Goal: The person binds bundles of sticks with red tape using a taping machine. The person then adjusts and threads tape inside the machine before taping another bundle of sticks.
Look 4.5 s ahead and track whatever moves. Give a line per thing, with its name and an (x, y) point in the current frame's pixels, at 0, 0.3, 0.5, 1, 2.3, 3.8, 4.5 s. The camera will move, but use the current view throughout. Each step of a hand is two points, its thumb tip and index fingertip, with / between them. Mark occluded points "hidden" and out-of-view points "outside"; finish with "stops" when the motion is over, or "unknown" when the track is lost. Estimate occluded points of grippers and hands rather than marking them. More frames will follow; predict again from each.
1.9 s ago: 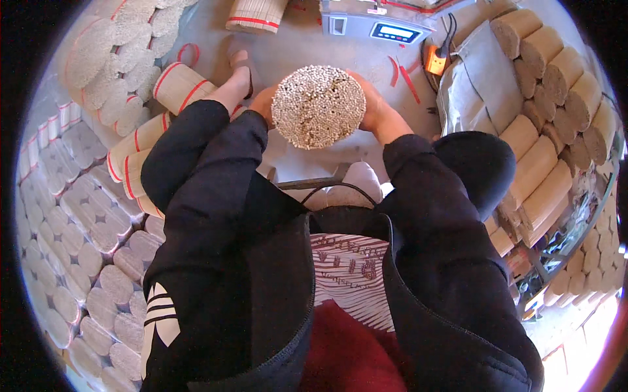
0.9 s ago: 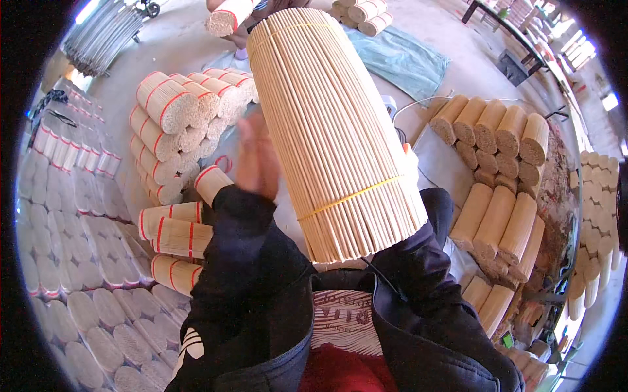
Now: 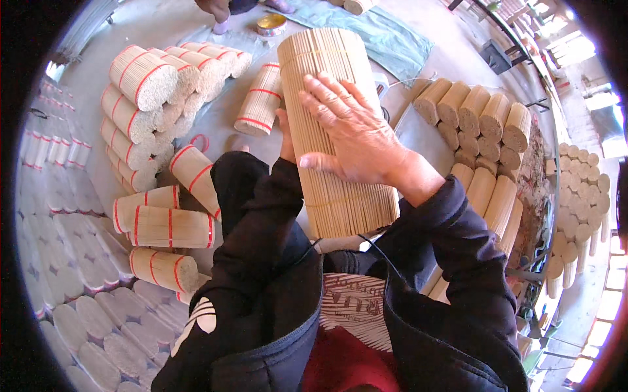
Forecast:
bundle of wooden sticks: (337, 134) (345, 136) (355, 140) (353, 142) (345, 149) (339, 137) (339, 140)
left hand: (309, 31)/(342, 34) (308, 48)/(342, 47) (312, 61)/(350, 58) (308, 86)/(348, 76) (332, 123)/(329, 128) stops
right hand: (303, 167)/(308, 86) (303, 170)/(312, 90) (298, 174)/(309, 90) (319, 180)/(334, 104) (373, 136)/(356, 136) (358, 122)/(344, 126) (360, 125)/(345, 133)

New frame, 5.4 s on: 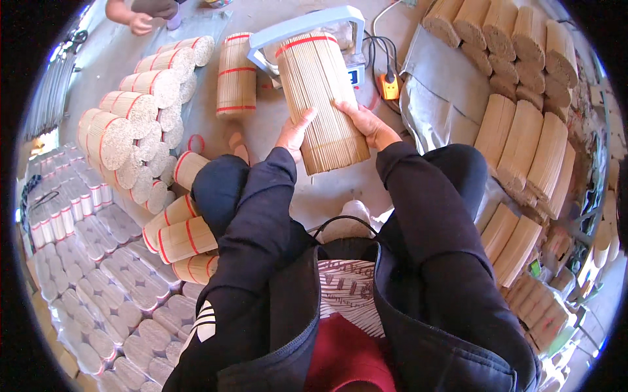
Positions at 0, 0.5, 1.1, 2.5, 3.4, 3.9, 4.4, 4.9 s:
bundle of wooden sticks: (321, 103) (319, 104) (313, 92) (306, 61) (307, 61) (306, 58) (304, 56) (307, 73)
left hand: (311, 111)/(312, 107) (312, 111)/(313, 109) (301, 98)/(302, 101) (294, 59)/(292, 66) (301, 74)/(299, 71) (292, 71)/(293, 73) (285, 67)/(294, 72) (288, 86)/(297, 88)
right hand: (333, 102)/(333, 107) (334, 104)/(331, 109) (328, 90)/(330, 97) (317, 52)/(322, 65) (318, 71)/(328, 67) (323, 62)/(331, 64) (321, 53)/(328, 59) (329, 72)/(329, 78)

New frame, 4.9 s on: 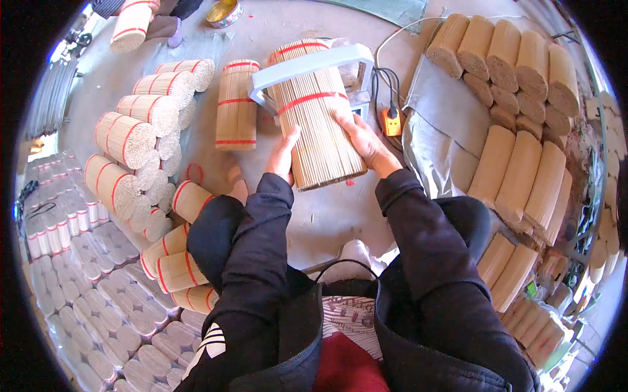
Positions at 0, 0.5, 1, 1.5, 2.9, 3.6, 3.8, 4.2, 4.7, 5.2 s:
bundle of wooden sticks: (314, 113) (336, 176) (411, 176) (367, 220) (327, 169) (319, 145) (319, 145) (322, 145) (331, 191) (322, 194)
left hand: (295, 128)/(303, 127) (297, 227)/(307, 188) (264, 201)/(315, 170) (186, 321)/(225, 188) (304, 146)/(305, 138) (294, 121)/(300, 121) (293, 119)/(300, 120) (300, 123)/(305, 121) (302, 180)/(312, 177) (283, 187)/(302, 195)
right hand: (337, 114)/(336, 117) (369, 219)/(370, 187) (545, 234)/(476, 165) (378, 319)/(371, 236) (337, 162)/(349, 139) (327, 130)/(338, 121) (326, 130)/(337, 120) (332, 132)/(341, 123) (334, 183)/(340, 165) (324, 183)/(329, 169)

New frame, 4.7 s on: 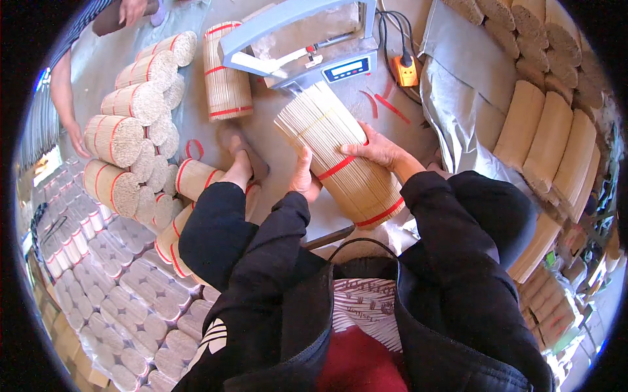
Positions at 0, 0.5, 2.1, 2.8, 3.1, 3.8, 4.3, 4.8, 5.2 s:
small metal pliers: hidden hidden hidden (398, 125) (374, 87) (341, 43) (333, 42) (349, 61) (333, 52)
left hand: (304, 149)/(317, 142) (286, 155)/(309, 160) unknown
right hand: (342, 150)/(348, 126) (331, 147)/(337, 129) (425, 119)/(428, 117) (402, 124)/(403, 121) (375, 92)/(379, 85) (342, 48)/(345, 40) (341, 43)/(342, 38) (351, 63)/(352, 54) (336, 59)/(340, 53)

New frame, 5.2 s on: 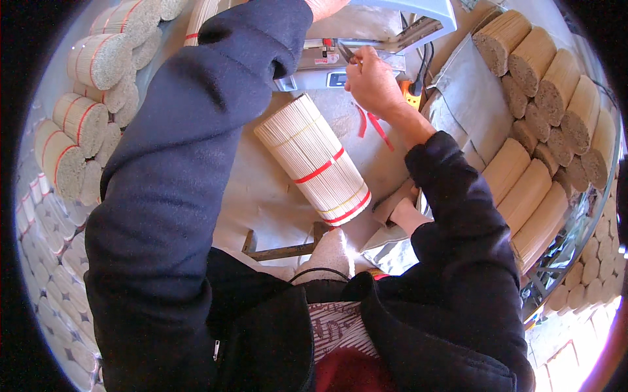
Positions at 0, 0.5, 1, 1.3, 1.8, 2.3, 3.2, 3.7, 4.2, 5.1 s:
small metal pliers: (349, 56) (337, 54) (331, 48) (327, 48) (341, 107) (378, 124) (378, 124) (378, 124) (387, 119) (356, 26)
right hand: (349, 65)/(355, 60) (335, 63)/(341, 59) (335, 50)/(337, 56) (337, 46)/(341, 54) (345, 110)/(353, 111) (392, 75)/(400, 41) (385, 68)/(383, 51) (390, 76)/(388, 72) (384, 130)/(384, 124) (360, 32)/(357, 36)

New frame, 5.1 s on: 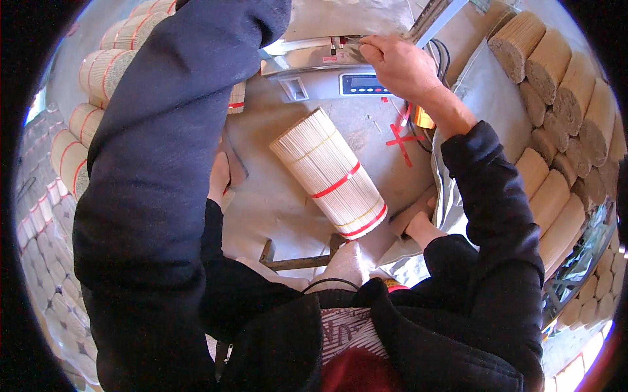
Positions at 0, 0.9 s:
small metal pliers: (361, 44) (346, 41)

